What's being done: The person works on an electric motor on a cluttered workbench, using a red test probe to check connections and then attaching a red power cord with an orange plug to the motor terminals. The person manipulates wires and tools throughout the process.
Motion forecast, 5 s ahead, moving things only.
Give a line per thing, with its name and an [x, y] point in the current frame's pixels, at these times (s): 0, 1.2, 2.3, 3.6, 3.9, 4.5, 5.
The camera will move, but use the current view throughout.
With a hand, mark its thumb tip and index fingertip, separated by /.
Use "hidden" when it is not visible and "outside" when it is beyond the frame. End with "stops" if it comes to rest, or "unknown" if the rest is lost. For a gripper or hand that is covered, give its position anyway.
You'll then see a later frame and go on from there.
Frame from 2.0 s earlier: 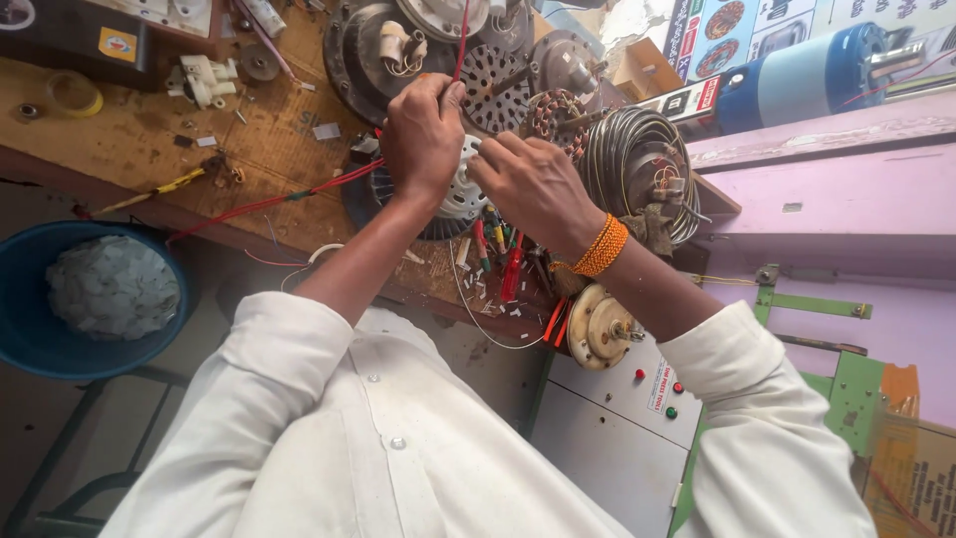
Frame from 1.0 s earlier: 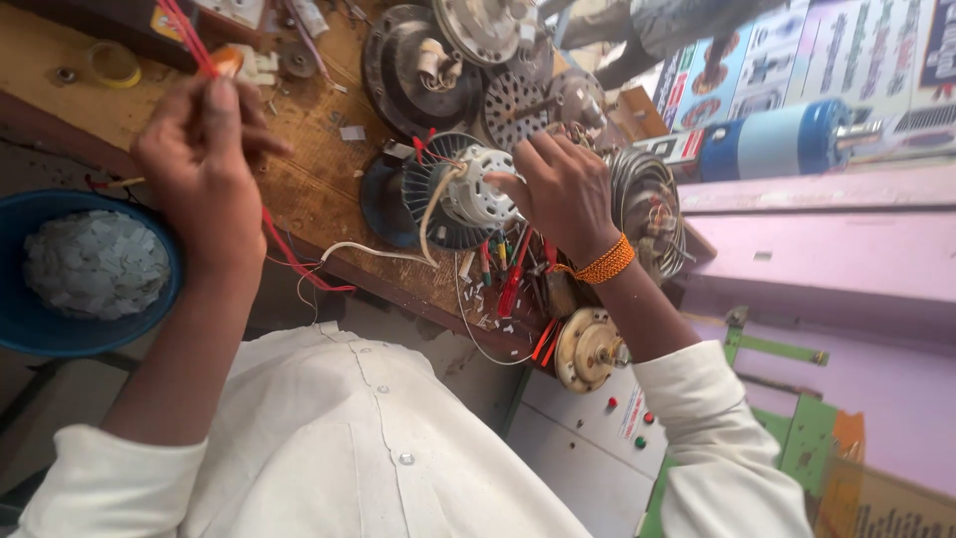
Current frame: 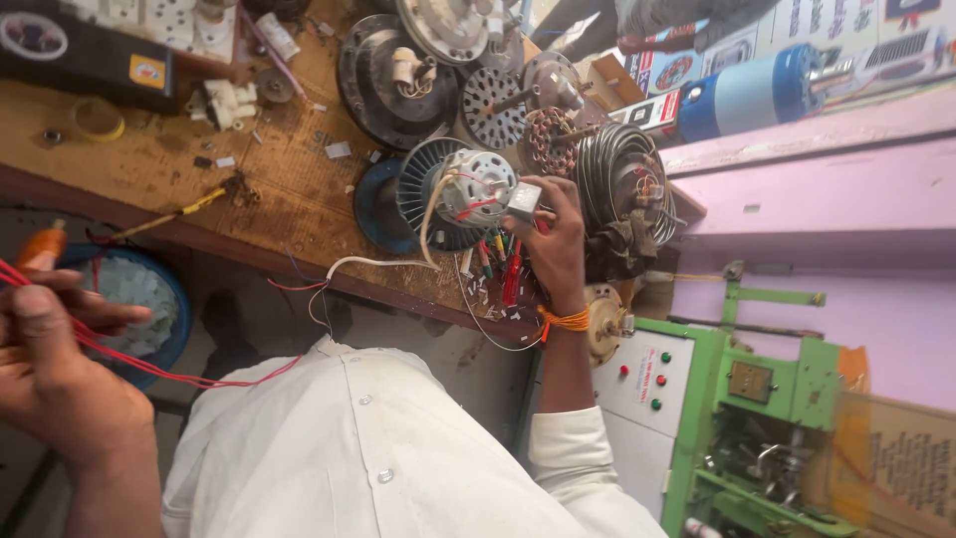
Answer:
silver electric motor with white lead: [481, 188] [524, 148] [450, 181] [445, 167] stops
red power cord with orange plug: [67, 317] [105, 361] [125, 336] [385, 166] [504, 135] [526, 154] [525, 164]
left hand: [39, 301]/[77, 303] [90, 361]/[132, 363] [122, 339]/[162, 344] [394, 151]/[402, 164] [518, 128]/[519, 139] [542, 154]/[539, 151] [544, 159]/[540, 152]
right hand: [503, 209]/[521, 175] [529, 165]/[560, 124] [467, 176]/[457, 141] [494, 264]/[508, 253] [484, 255]/[492, 250] [477, 256]/[452, 260] [468, 257]/[457, 258]

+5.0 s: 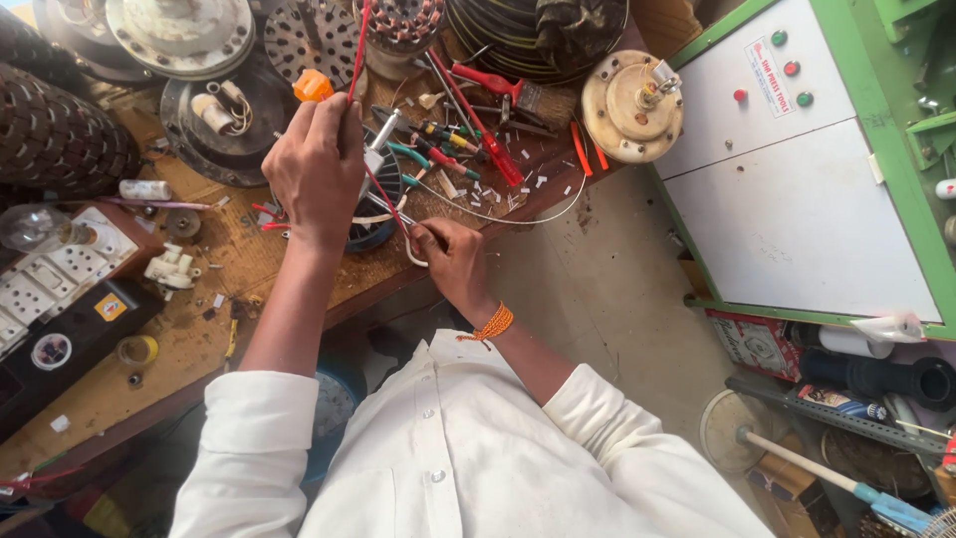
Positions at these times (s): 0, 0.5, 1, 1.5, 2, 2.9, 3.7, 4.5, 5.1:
silver electric motor with white lead: [363, 164] [363, 164] [363, 164] [363, 164] [363, 164] [364, 151] [351, 139] [196, 246] hidden
red power cord with orange plug: [344, 127] [343, 118] [346, 118] [339, 123] [335, 119] [154, 441] [162, 483] [162, 469] [381, 356]
left hand: [354, 103]/[345, 100] [357, 104]/[346, 99] [362, 102]/[350, 101] [354, 105]/[344, 104] [349, 104]/[337, 102] [148, 456]/[179, 439] [160, 507]/[190, 479] [182, 478]/[207, 460] [173, 508]/[202, 497]
right hand: [416, 228]/[416, 232] [426, 214]/[414, 237] [424, 211]/[430, 242] [419, 216]/[419, 222] [425, 211]/[415, 236] [411, 141]/[400, 143] [419, 121]/[409, 116] [126, 456]/[118, 456] [528, 279]/[524, 280]

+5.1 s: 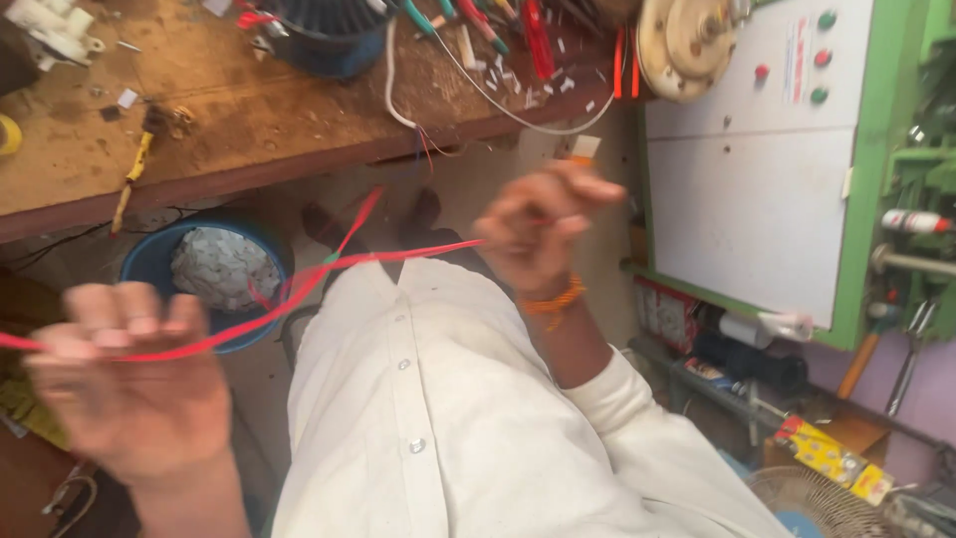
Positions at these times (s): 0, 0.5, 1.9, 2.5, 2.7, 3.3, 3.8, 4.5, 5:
red power cord with orange plug: [403, 254] [555, 286] [572, 299] [577, 311] [570, 312] [549, 307] [539, 310] [530, 307] [530, 303]
left hand: [90, 389]/[132, 381] [262, 386]/[269, 367] [542, 297]/[528, 271] [543, 323]/[533, 306] [537, 335]/[530, 313] [510, 314]/[508, 298] [503, 317]/[503, 308] [496, 314]/[498, 301] [503, 302]/[498, 292]
right hand: [586, 206]/[586, 205] [820, 283]/[832, 279] [550, 298]/[542, 293] [566, 299]/[551, 291] [562, 299]/[542, 292] [544, 300]/[526, 295] [536, 303]/[520, 298] [529, 300]/[512, 292] [530, 292]/[511, 286]

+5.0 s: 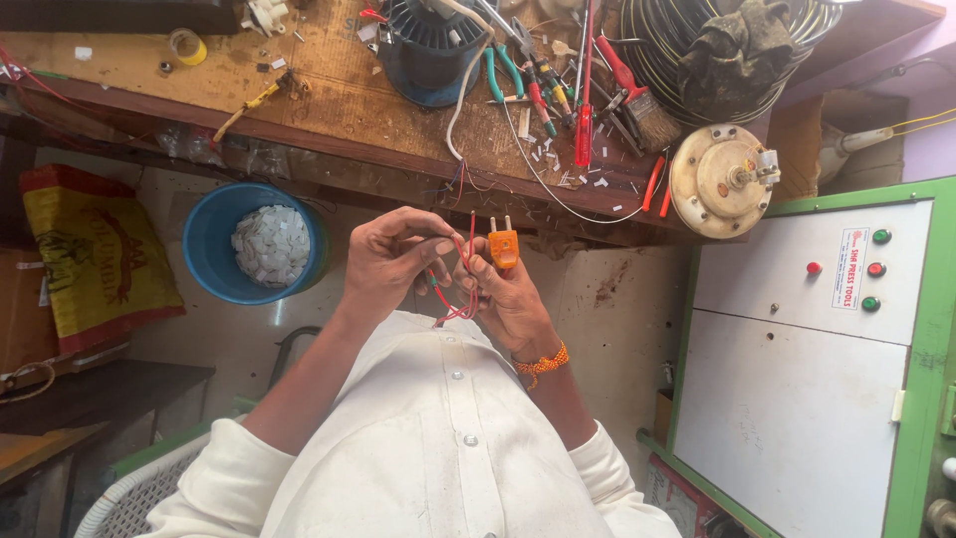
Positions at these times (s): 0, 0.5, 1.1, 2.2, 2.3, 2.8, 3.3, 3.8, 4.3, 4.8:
red power cord with orange plug: [475, 266] [497, 253] [510, 251] [525, 254] [531, 255] [567, 248] [531, 247] [526, 249] [526, 246] [553, 254]
left hand: [446, 242]/[446, 231] [432, 229]/[435, 225] [429, 219]/[427, 189] [466, 221]/[467, 214] [471, 228]/[473, 220] [456, 193]/[454, 173] [495, 176]/[502, 181] [480, 182]/[486, 188] [460, 206]/[467, 214] [485, 167]/[494, 163]
right hand: [480, 258]/[468, 252] [488, 242]/[486, 238] [511, 234]/[506, 227] [534, 228]/[530, 222] [539, 230]/[537, 223] [576, 222]/[572, 217] [533, 230]/[527, 223] [534, 224]/[527, 218] [542, 232]/[538, 225] [568, 245]/[555, 243]

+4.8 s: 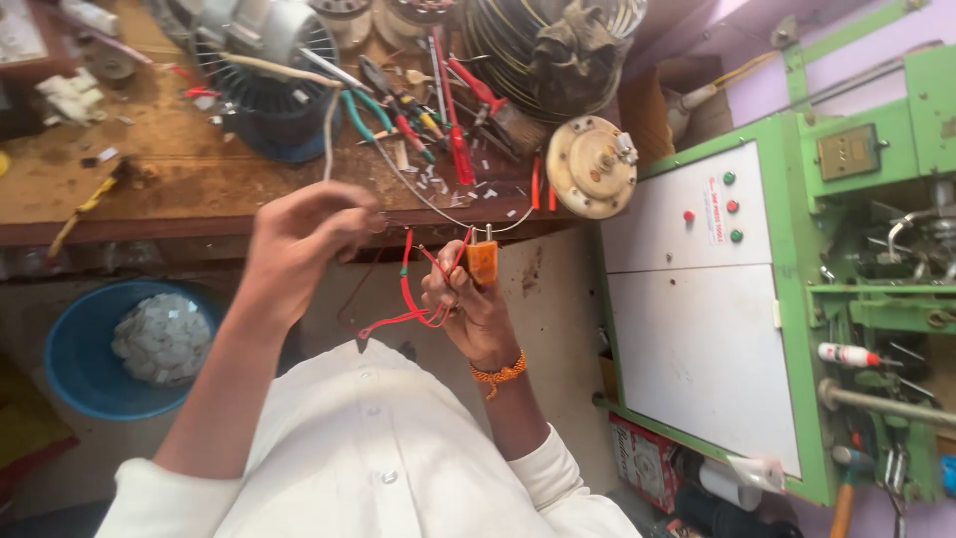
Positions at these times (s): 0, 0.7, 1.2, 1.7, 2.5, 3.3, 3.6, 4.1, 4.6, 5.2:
red power cord with orange plug: [448, 279] [428, 279] [432, 272] [426, 272] [433, 267] [439, 268] [433, 263] [422, 282] [419, 285] [414, 301]
left hand: [354, 219]/[364, 212] [413, 225]/[422, 208] [378, 226]/[387, 210] [377, 215]/[385, 200] [402, 217]/[410, 201] [393, 222]/[374, 225] [386, 246]/[369, 251] [377, 251]/[386, 231] [353, 256]/[370, 241] [360, 260]/[358, 270]
right hand: [458, 267]/[446, 268] [428, 267]/[419, 262] [418, 260]/[412, 265] [425, 262]/[414, 259] [422, 258]/[417, 259] [421, 257]/[423, 260] [423, 255]/[427, 257] [410, 274]/[407, 279] [403, 286]/[408, 285] [400, 304]/[409, 305]

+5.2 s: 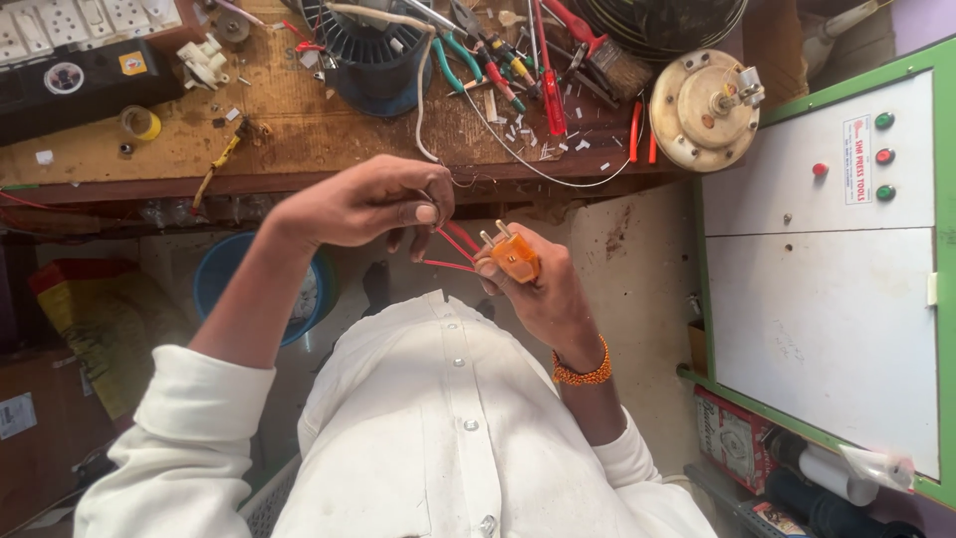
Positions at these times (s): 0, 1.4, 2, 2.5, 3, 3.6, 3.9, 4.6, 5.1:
left hand: [436, 215]/[435, 224] [438, 233]/[434, 215] [440, 209]/[434, 193] [416, 193]/[418, 177] [418, 215]/[436, 212] [422, 243]/[431, 241] [402, 187]/[425, 190] [416, 230]/[415, 214] [393, 255]/[419, 220]
right hand: [476, 261]/[484, 263] [476, 251]/[483, 256] [481, 243]/[486, 250] [479, 235]/[485, 240] [465, 254]/[471, 255] [465, 268]/[472, 271] [481, 242]/[486, 250] [469, 244]/[470, 248] [468, 253]/[466, 255]

